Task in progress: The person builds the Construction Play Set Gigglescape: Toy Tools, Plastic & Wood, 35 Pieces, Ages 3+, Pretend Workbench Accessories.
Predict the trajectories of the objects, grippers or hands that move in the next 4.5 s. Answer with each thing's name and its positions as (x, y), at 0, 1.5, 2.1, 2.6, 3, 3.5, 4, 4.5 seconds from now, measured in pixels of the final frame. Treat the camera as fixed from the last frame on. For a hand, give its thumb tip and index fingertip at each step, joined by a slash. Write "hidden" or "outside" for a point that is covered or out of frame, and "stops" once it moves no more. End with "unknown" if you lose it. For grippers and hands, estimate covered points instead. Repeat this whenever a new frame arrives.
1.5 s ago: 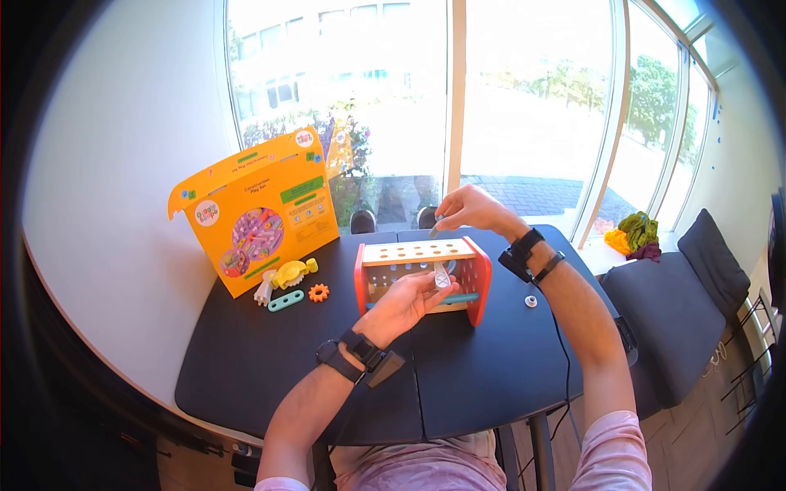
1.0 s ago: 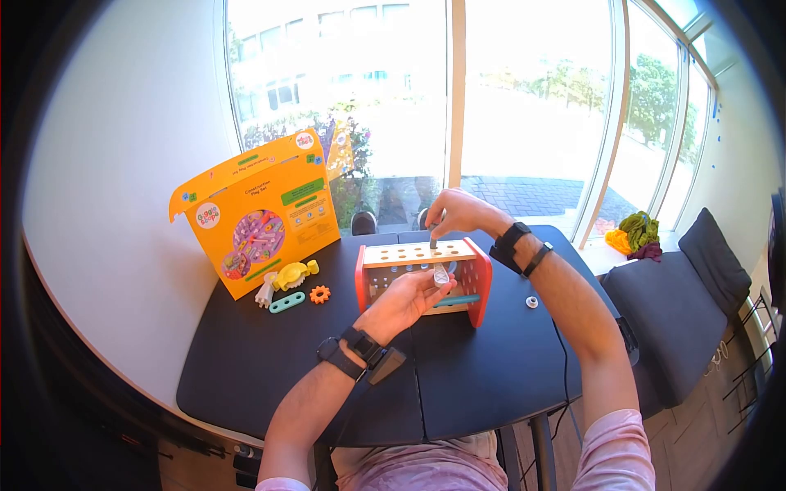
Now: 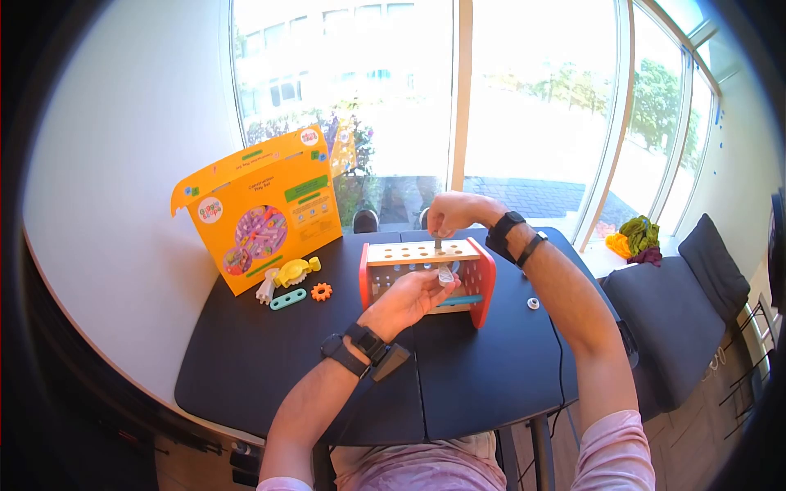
right hand: (443, 234)/(432, 232) (434, 237)/(441, 233) (430, 234)/(444, 234) (425, 229)/(444, 232) (429, 231)/(443, 233) stops

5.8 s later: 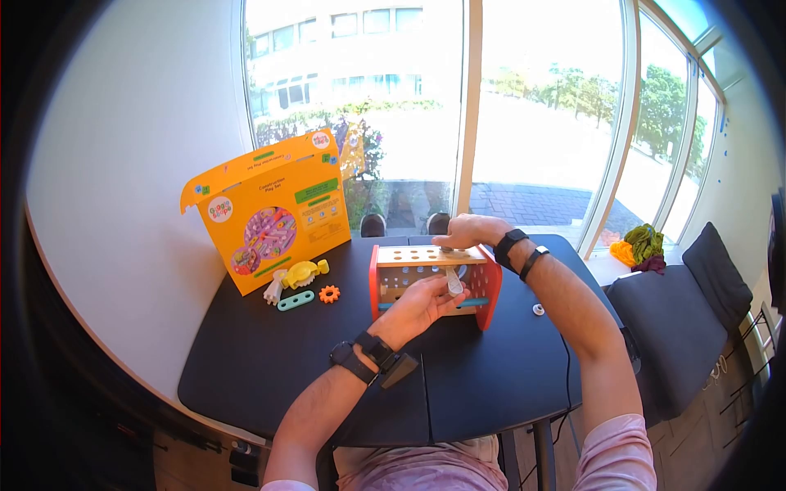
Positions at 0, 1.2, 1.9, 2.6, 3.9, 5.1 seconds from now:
gray toy wrench: (453, 282) (454, 283) (455, 286) (449, 302) (517, 288) (565, 300)
left hand: (445, 275)/(459, 279) (446, 276)/(459, 279) (447, 277)/(459, 281) (444, 313)/(453, 302) (445, 336)/(454, 314) (353, 269)/(354, 259)
right hand: (439, 243)/(455, 242) (440, 246)/(456, 249) (436, 247)/(452, 247) (472, 294)/(483, 296) (522, 303)/(501, 298) (559, 295)/(571, 294)

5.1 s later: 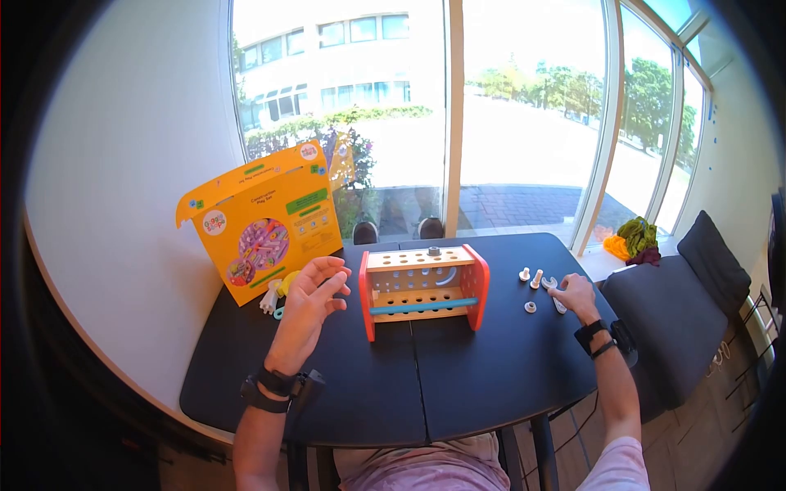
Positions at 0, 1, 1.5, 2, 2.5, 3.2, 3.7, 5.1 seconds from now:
left hand: (341, 275)/(342, 265) (360, 266)/(376, 275) (358, 266)/(373, 277) (359, 268)/(371, 275) (357, 268)/(373, 276) (357, 268)/(372, 276) (358, 268)/(374, 276) (365, 342)/(359, 317)
right hand: (549, 291)/(562, 290) (483, 248)/(469, 274) (536, 224)/(521, 244) (523, 233)/(514, 250) (516, 241)/(514, 246) (491, 253)/(484, 262) (481, 257)/(473, 275) (470, 327)/(471, 304)

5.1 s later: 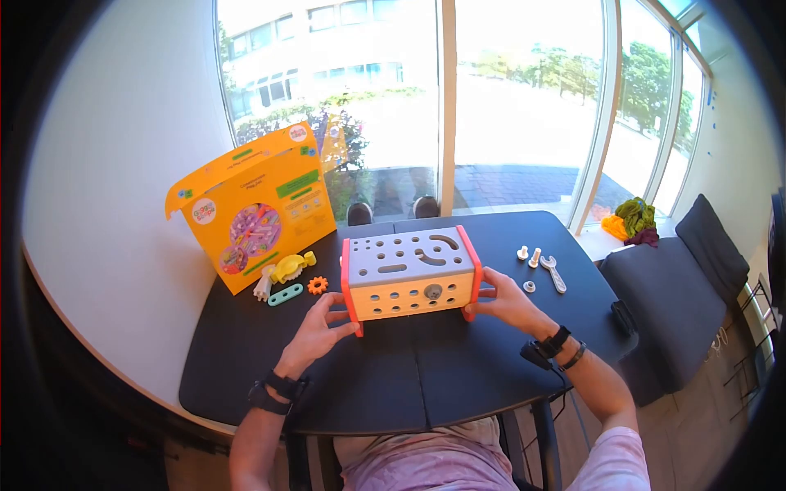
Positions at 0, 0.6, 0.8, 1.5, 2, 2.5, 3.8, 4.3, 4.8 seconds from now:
orange toy gear: (317, 285) (317, 285) (324, 286) (319, 307) (325, 293) (391, 299) stops
long cream toy bolt: (534, 258) (534, 258) (534, 256) (537, 233) (517, 286) (450, 316) (393, 309) stops
left hand: (360, 327)/(353, 301) (320, 301)/(312, 278) (322, 297)/(315, 285) (322, 315)/(313, 301) (316, 290)/(317, 280) (379, 300)/(380, 289) (366, 273)/(369, 256) stops
right hand: (467, 308)/(468, 284) (538, 251)/(541, 238) (536, 255)/(540, 250) (535, 235)/(531, 234) (511, 284)/(508, 284) (448, 322)/(434, 314) (392, 320)/(400, 268) (394, 318)/(394, 260) (396, 313)/(391, 263)

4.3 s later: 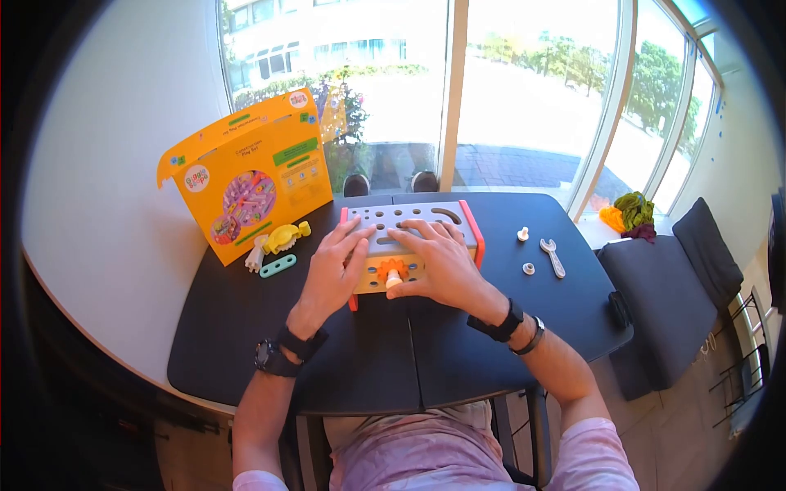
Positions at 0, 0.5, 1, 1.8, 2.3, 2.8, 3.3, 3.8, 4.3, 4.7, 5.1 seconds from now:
short cream toy bolt: (523, 234) (523, 234) (523, 234) (523, 234) (523, 234) (521, 235) (518, 236) (517, 237) (465, 210) (457, 221) (458, 221)
left hand: (363, 244)/(371, 229) (364, 243)/(372, 228) (362, 240)/(370, 226) (362, 239)/(368, 226) (362, 239)/(370, 226) (362, 237)/(368, 225) (362, 237)/(368, 224) (365, 241)/(365, 219) (374, 253)/(353, 212) (375, 254)/(352, 211) unknown
right hand: (392, 292)/(395, 231) (394, 287)/(391, 235) (395, 292)/(398, 244) (459, 282)/(477, 284) (462, 286)/(470, 284) (488, 241)/(481, 235) (523, 236)/(513, 221) (519, 237)/(516, 234) (467, 212)/(462, 201) (459, 221)/(454, 214) (461, 220)/(455, 214)

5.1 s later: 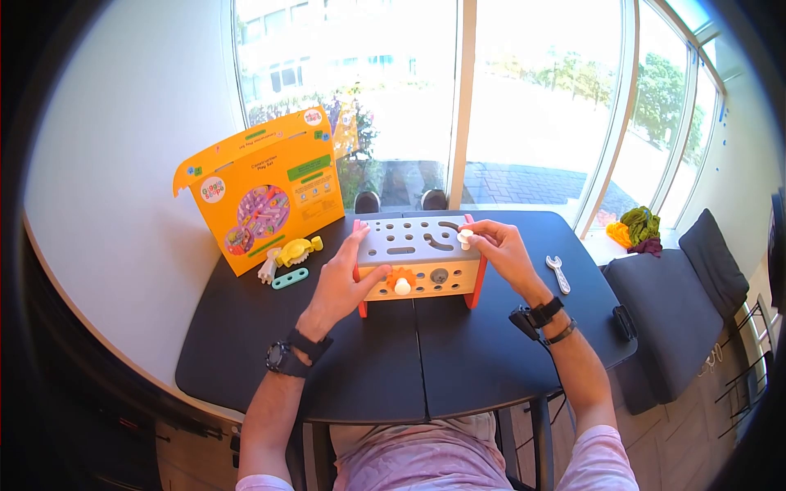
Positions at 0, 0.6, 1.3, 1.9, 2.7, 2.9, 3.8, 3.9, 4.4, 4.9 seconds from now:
right hand: (468, 237)/(462, 232) (464, 237)/(470, 239) (461, 234)/(466, 236) (462, 238)/(466, 235) (466, 246)/(467, 237) (465, 247)/(469, 238) (456, 246)/(478, 243) (456, 246)/(478, 243) (456, 247)/(478, 240) (457, 252)/(476, 224)

